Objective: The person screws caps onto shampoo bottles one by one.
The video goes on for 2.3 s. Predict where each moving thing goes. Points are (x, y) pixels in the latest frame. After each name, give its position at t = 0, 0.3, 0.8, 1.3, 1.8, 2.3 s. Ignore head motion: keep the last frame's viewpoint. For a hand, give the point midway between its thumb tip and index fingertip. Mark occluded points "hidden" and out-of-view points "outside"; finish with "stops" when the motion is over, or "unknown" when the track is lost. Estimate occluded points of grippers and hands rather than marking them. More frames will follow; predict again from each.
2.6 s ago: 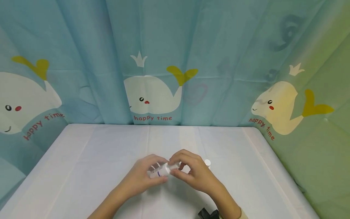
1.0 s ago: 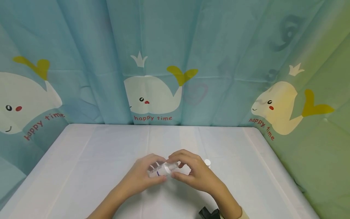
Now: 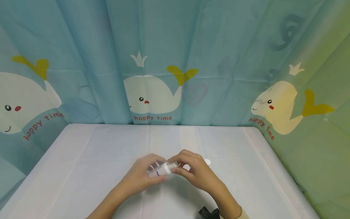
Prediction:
right hand: (170, 168) (170, 167) (170, 168) (170, 167) (170, 168) (170, 161)

